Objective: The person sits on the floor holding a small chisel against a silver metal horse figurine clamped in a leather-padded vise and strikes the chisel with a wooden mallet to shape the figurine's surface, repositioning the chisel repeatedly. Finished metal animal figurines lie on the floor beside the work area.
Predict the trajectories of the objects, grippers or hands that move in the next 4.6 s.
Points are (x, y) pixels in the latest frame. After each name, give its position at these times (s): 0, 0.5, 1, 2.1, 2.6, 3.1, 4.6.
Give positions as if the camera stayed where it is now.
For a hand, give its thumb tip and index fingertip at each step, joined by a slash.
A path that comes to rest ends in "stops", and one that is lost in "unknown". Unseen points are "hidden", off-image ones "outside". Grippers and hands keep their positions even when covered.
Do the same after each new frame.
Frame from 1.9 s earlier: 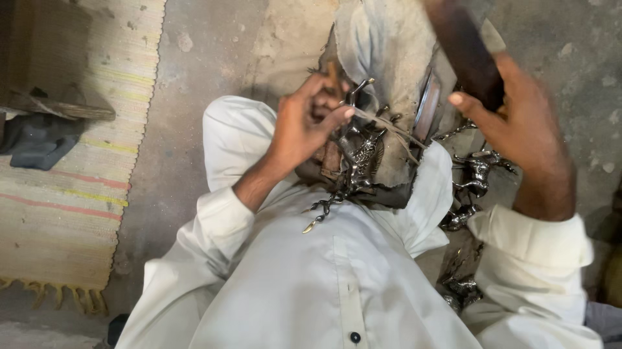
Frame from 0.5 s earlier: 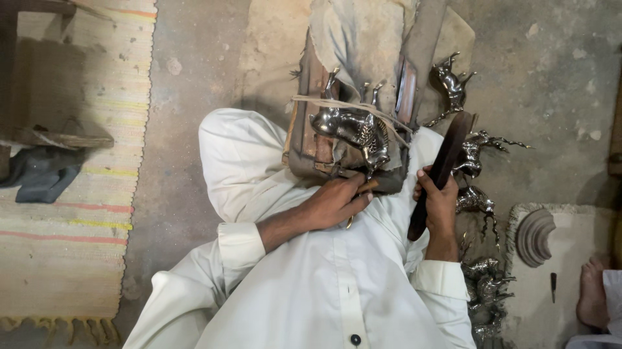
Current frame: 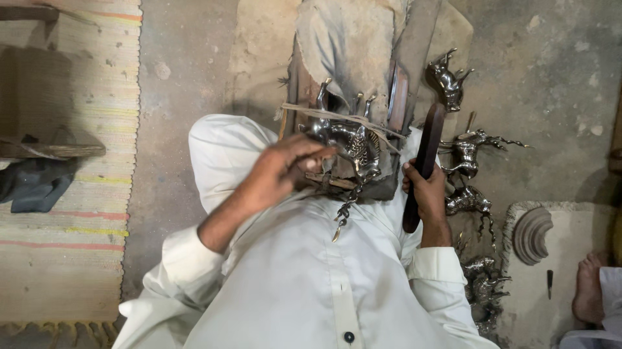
dark wooden mallet stick: (424, 167) (427, 185) (472, 179) (432, 186) (426, 120) (467, 97) (483, 94)
small orange-brown chisel: (316, 156) (377, 113) (398, 138) (352, 94) (335, 112) (365, 117) (355, 111)
left hand: (316, 165)/(326, 148) (370, 144)/(377, 120) (375, 145)/(393, 131) (358, 120)/(356, 99) (346, 128)/(329, 113) (362, 132)/(363, 111) (357, 130)/(350, 110)
right hand: (399, 155)/(405, 153) (410, 190)/(410, 175) (440, 184)/(457, 177) (411, 201)/(420, 185) (417, 138)/(436, 113) (469, 113)/(471, 83) (476, 104)/(474, 76)

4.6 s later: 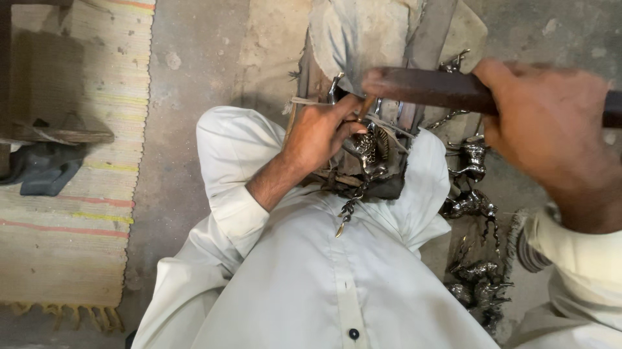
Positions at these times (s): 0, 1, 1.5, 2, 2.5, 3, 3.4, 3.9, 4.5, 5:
dark wooden mallet stick: (496, 96) (479, 157) (532, 137) (482, 119) (491, 95) (462, 71) (475, 82) (453, 62) (497, 67) (511, 101)
small orange-brown chisel: (364, 109) (388, 135) (383, 120) (372, 112) (363, 116) (338, 112) (332, 113) (342, 98) (363, 101) (389, 110)
left hand: (365, 128)/(359, 107) (366, 137)/(385, 128) (368, 133)/(378, 115) (365, 128)/(368, 107) (358, 128)/(358, 112) (352, 128)/(338, 112) (351, 127)/(334, 113) (357, 116)/(337, 107) (365, 121)/(356, 103) (377, 129)/(384, 109)
right hand: (489, 106)/(488, 78) (469, 165)/(485, 154) (482, 149)/(504, 141) (483, 132)/(491, 112) (484, 106)/(481, 87) (448, 81)/(441, 64) (459, 88)/(439, 65) (450, 79)/(444, 51) (487, 81)/(484, 52) (490, 126)/(508, 115)

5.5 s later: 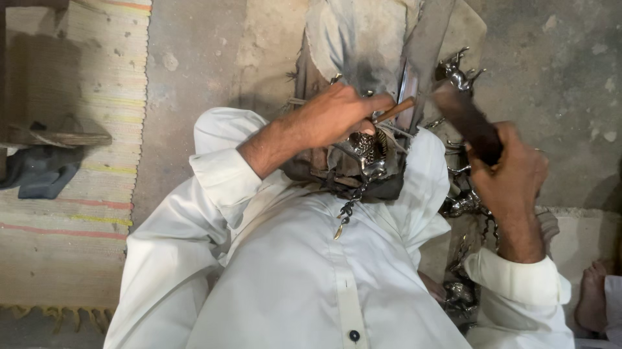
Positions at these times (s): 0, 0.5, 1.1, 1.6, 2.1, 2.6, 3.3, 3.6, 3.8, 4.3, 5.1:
dark wooden mallet stick: (476, 133) (474, 141) (511, 93) (474, 71) (456, 85) (496, 127) (469, 112) (455, 62) (450, 68) (447, 61) (442, 75)
small orange-brown chisel: (389, 114) (393, 117) (376, 105) (359, 99) (340, 77) (388, 118) (376, 110) (366, 100) (355, 104) (340, 106) (341, 106)
left hand: (373, 131)/(385, 109) (374, 134)/(390, 114) (369, 126)/(376, 99) (360, 120)/(351, 100) (352, 105)/(347, 84) (370, 133)/(382, 115) (367, 127)/(372, 103) (365, 122)/(359, 99) (359, 124)/(349, 106) (352, 126)/(334, 111) (356, 124)/(339, 115)
right hand: (468, 145)/(487, 139) (473, 154)/(487, 146) (470, 114)/(495, 112) (464, 85)/(465, 60) (444, 121)/(463, 102) (469, 141)/(491, 131) (468, 125)/(482, 105) (458, 89)/(467, 67) (451, 85)/(452, 56) (435, 71)/(424, 39) (440, 73)/(444, 57)

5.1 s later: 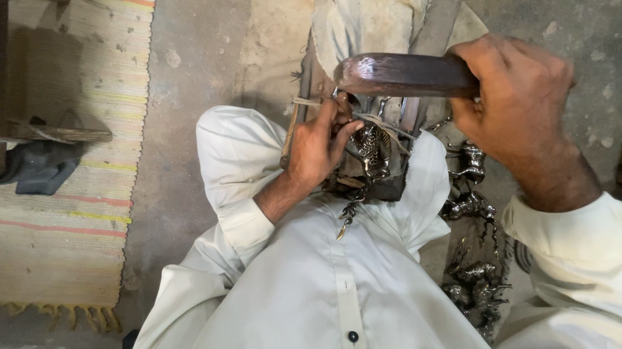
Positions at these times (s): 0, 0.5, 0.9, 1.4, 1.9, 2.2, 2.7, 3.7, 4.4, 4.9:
dark wooden mallet stick: (447, 78) (491, 81) (485, 70) (494, 122) (479, 144) (482, 146) (448, 162) (439, 166) (440, 163) (435, 175)
small orange-brown chisel: (344, 107) (357, 104) (368, 105) (380, 108) (392, 117) (394, 128) (388, 110) (354, 331) (372, 328) (308, 90)
left hand: (359, 125)/(342, 115) (361, 122)/(350, 107) (369, 127)/(362, 107) (372, 130)/(376, 104) (375, 135)/(386, 116) (376, 142)/(392, 125) (369, 129)/(386, 113) (399, 340)/(438, 322) (437, 305)/(460, 301) (312, 101)/(315, 87)
right hand: (445, 76)/(449, 60) (477, 97)/(472, 62) (489, 103)/(492, 73) (488, 129)/(502, 106) (476, 153)/(489, 143) (468, 165)/(483, 153) (441, 182)/(461, 166) (414, 163)/(417, 168) stops

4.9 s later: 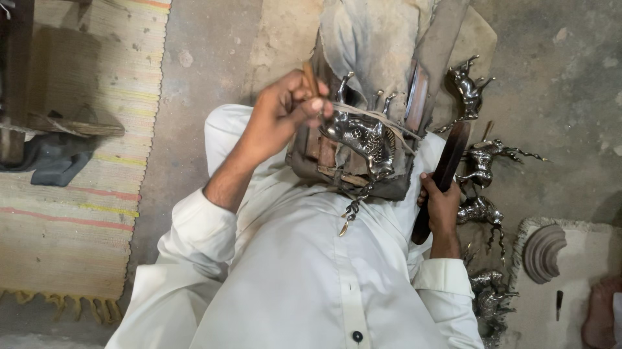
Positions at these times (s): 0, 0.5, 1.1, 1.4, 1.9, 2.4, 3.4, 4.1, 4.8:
dark wooden mallet stick: (441, 179) (443, 187) (464, 167) (461, 156) (465, 160) (438, 112) (505, 118) (480, 161) (490, 184)
small orange-brown chisel: (315, 89) (382, 121) (387, 133) (386, 123) (356, 96) (329, 110) (373, 115) (386, 135) (392, 145)
left hand: (318, 101)/(322, 87) (372, 136)/(380, 118) (352, 125)/(375, 125) (357, 128)/(377, 118) (361, 113)/(359, 96) (349, 123)/(333, 116) (358, 130)/(366, 114) (356, 132)/(381, 126) (366, 134)/(389, 133)
right hand: (420, 168)/(424, 171) (428, 182)/(427, 173) (461, 177)/(473, 160) (464, 169)/(479, 145) (458, 173)/(461, 144) (431, 126)/(436, 96) (496, 129)/(503, 103) (482, 173)/(501, 163) (473, 186)/(489, 171)

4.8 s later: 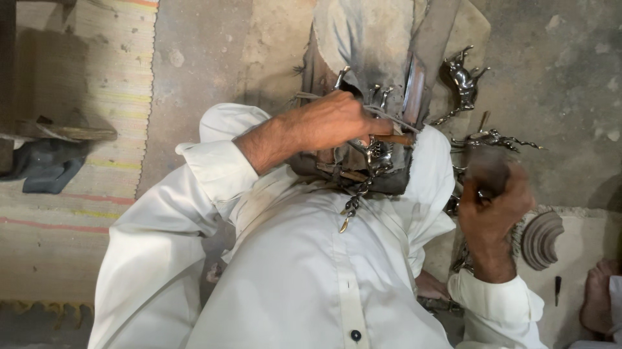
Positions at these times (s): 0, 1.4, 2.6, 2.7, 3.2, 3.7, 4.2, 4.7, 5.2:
dark wooden mallet stick: (488, 174) (496, 118) (469, 170) (493, 185) (442, 172) (473, 177) (457, 167) (476, 116) (494, 141)
small orange-brown chisel: (390, 139) (364, 111) (387, 143) (392, 146) (389, 121) (391, 145) (349, 105) (362, 113) (375, 122)
left hand: (363, 129)/(386, 127) (358, 125)/(360, 107) (360, 135)/(381, 134) (364, 136)/(386, 135) (371, 126)/(385, 116) (367, 138)/(384, 136) (357, 125)/(353, 104) (356, 130)/(353, 117) (345, 134)/(374, 115)
right hand: (471, 177)/(486, 162) (486, 125)/(488, 108) (477, 189)/(484, 169) (474, 180)/(485, 168) (422, 186)/(435, 173) (465, 183)/(478, 169) (453, 181)/(459, 154) (468, 125)/(462, 100) (489, 148)/(492, 125)

